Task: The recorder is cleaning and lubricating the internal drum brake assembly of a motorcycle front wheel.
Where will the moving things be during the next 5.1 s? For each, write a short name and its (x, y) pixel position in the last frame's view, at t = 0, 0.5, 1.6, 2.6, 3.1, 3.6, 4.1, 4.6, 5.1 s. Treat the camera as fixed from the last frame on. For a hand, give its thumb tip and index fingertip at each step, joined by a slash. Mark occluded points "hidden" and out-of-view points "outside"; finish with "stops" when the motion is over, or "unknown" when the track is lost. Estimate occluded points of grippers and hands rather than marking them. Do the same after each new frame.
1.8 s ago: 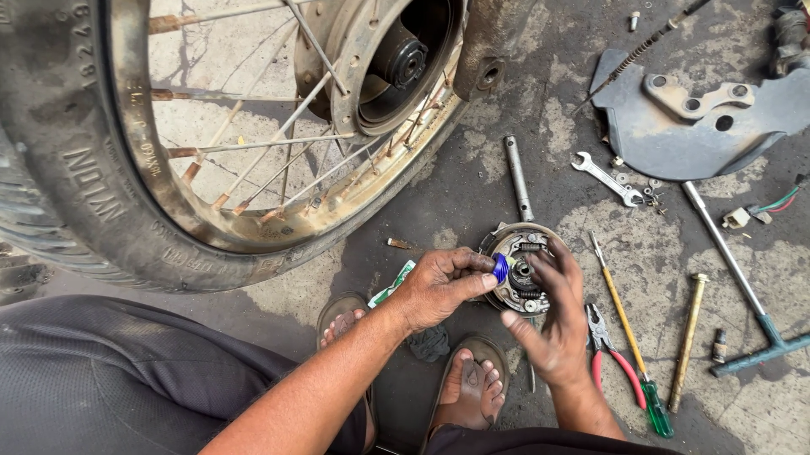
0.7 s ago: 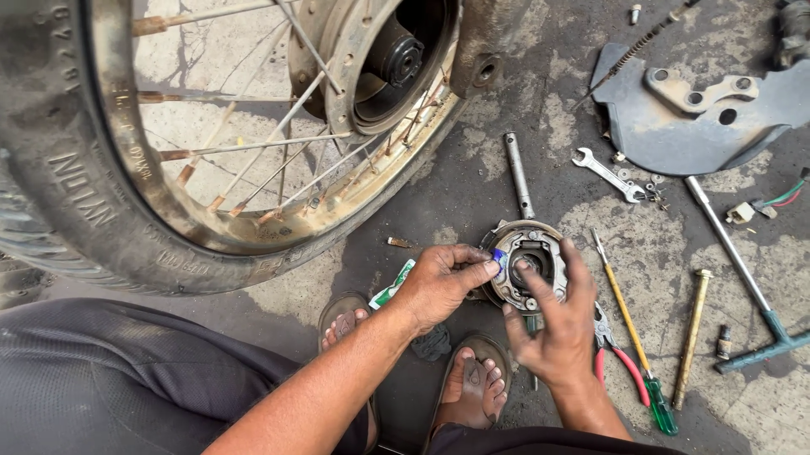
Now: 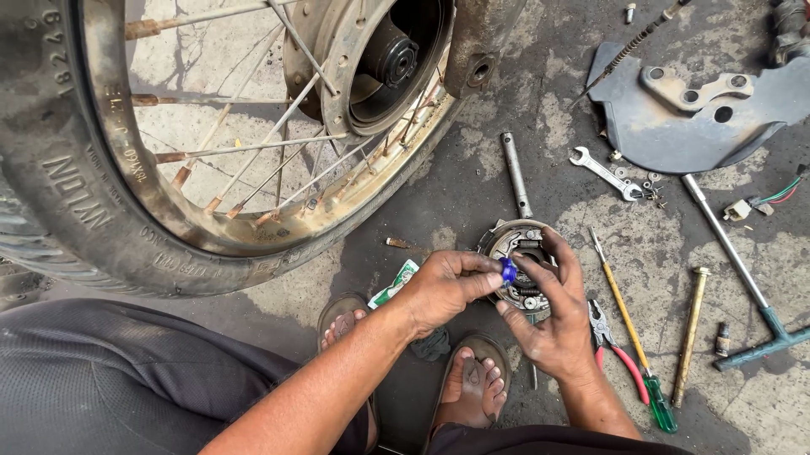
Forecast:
right hand: (498, 305)/(514, 258) (499, 314)/(511, 259) (505, 316)/(506, 259) (513, 335)/(517, 264) (531, 346)/(524, 255) (498, 325)/(524, 249) (504, 325)/(515, 259) (521, 317)/(510, 268) (517, 309)/(501, 277)

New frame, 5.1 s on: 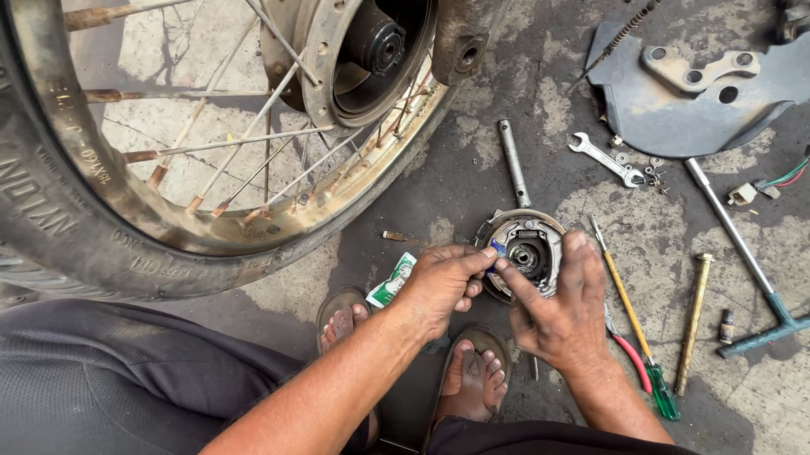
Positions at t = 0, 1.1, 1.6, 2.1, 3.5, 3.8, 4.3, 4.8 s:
blue plastic gear: (497, 254) (509, 258) (509, 260) (521, 269) (422, 236) (406, 255) (404, 264) (404, 266)
small thin metal washer: (579, 318) (579, 318) (579, 318) (579, 318) (579, 318) (567, 305) (548, 285) (514, 262)
left hand: (490, 251)/(488, 267) (506, 272)/(506, 265) (502, 267)/(503, 269) (517, 278)/(517, 276) (414, 255)/(415, 238) (396, 278)/(401, 260) (396, 285)/(398, 268) (396, 286)/(398, 272)
right hand: (518, 294)/(501, 264) (533, 305)/(527, 268) (526, 311)/(528, 261) (539, 316)/(538, 270) (581, 342)/(600, 322) (534, 332)/(565, 304) (561, 295)/(560, 283) (525, 269)/(523, 258)

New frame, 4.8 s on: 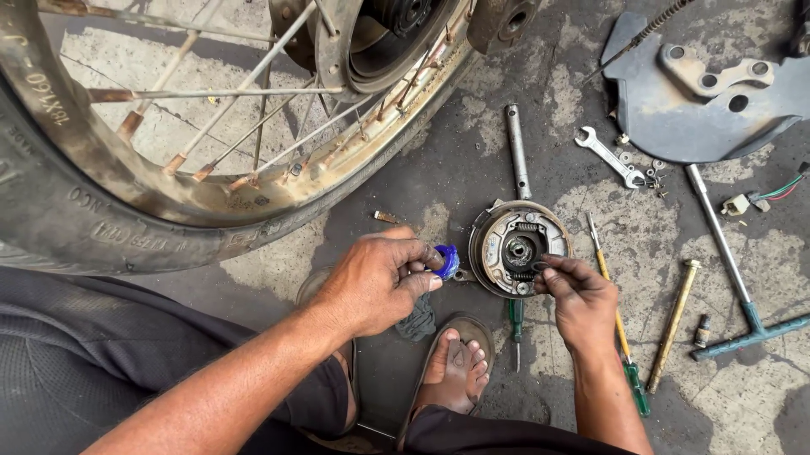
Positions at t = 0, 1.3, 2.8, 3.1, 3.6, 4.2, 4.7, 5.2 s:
blue plastic gear: (445, 262) (429, 262) hidden (579, 251) (589, 242) (594, 247) (615, 245) (599, 250)
left hand: (436, 283)/(437, 267) (433, 287)/(435, 271) (531, 268)/(531, 260) (535, 249)/(532, 188) (541, 247)/(529, 188) (532, 253)/(520, 192) stops
right hand: (547, 272)/(546, 260) (521, 270)/(530, 259) (565, 276)/(571, 258) (555, 274)/(563, 258) (546, 270)/(564, 252) (543, 275)/(564, 251) (542, 272)/(560, 248) (543, 272)/(557, 248)

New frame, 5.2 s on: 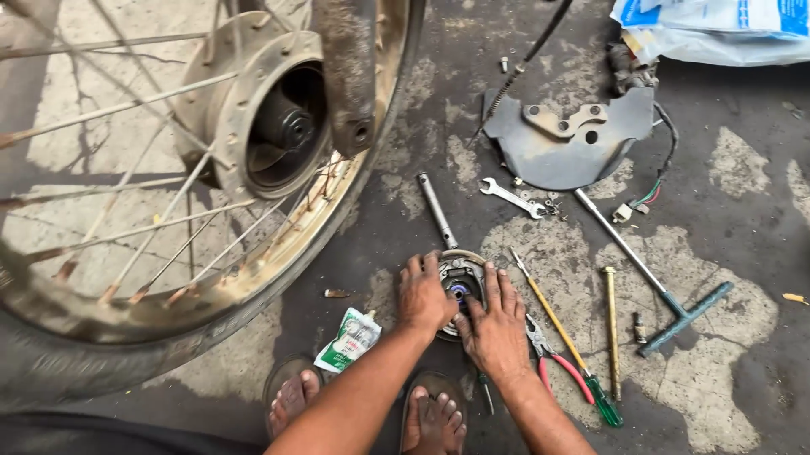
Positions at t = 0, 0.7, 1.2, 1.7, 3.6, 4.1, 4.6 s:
green and white grease sachet: (348, 341) (348, 341) (343, 333) (339, 324) outside outside hidden
left hand: (451, 299)/(432, 251) (425, 264)/(398, 225) unknown
right hand: (455, 316)/(468, 293) (439, 327)/(455, 301) unknown

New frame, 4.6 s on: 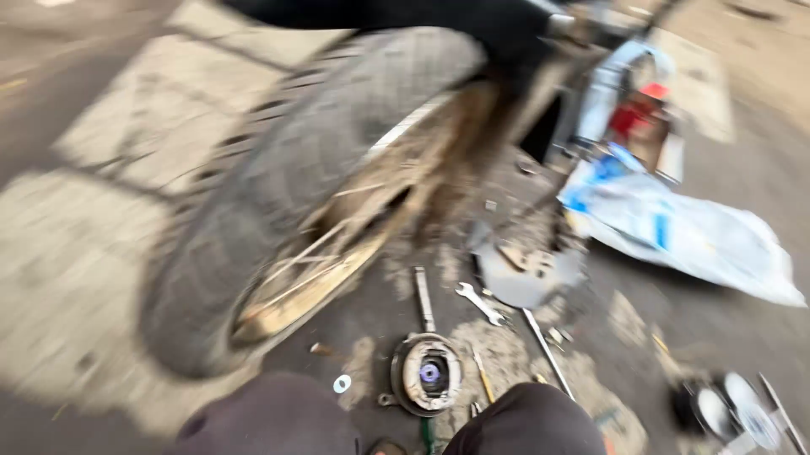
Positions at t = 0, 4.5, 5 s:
left hand: (421, 345)/(429, 336) outside outside
right hand: outside/(587, 427) outside unknown

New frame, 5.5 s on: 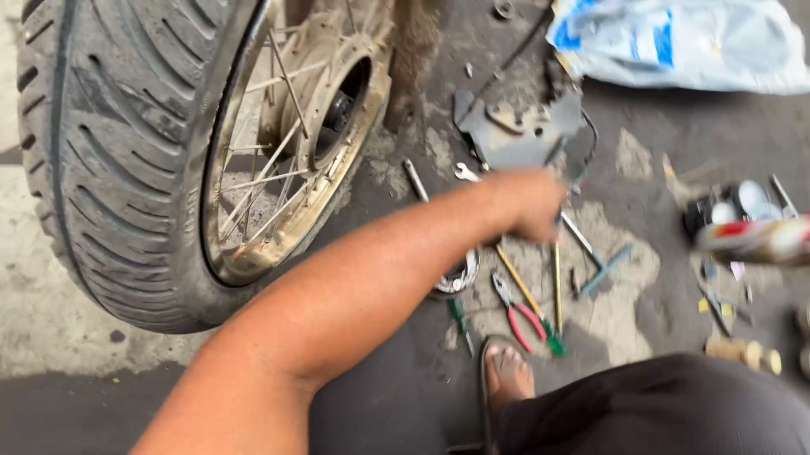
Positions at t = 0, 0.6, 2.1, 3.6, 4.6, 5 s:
blue plastic gear: hidden (478, 228) (497, 208) (500, 222) (474, 218) (431, 197)
round drum brake plate with shoes: (456, 274) (456, 274) (500, 216) (503, 230) (478, 223) (436, 199)
oil bottle with red nozzle: (757, 240) (576, 213) (556, 238) (555, 240) (583, 215) (565, 225)
dark grey rag: (530, 264) (451, 336) stops
left hand: (556, 245)/(549, 207) (541, 301)/(517, 285) (483, 211)/(450, 194) (488, 219)/(458, 206) (470, 220)/(436, 204) (425, 200)/(380, 196)
right hand: (733, 239)/(763, 225) (575, 236)/(604, 192) (573, 262)/(554, 218) (579, 262)/(559, 225) (566, 237)/(604, 182) (567, 267)/(590, 240)

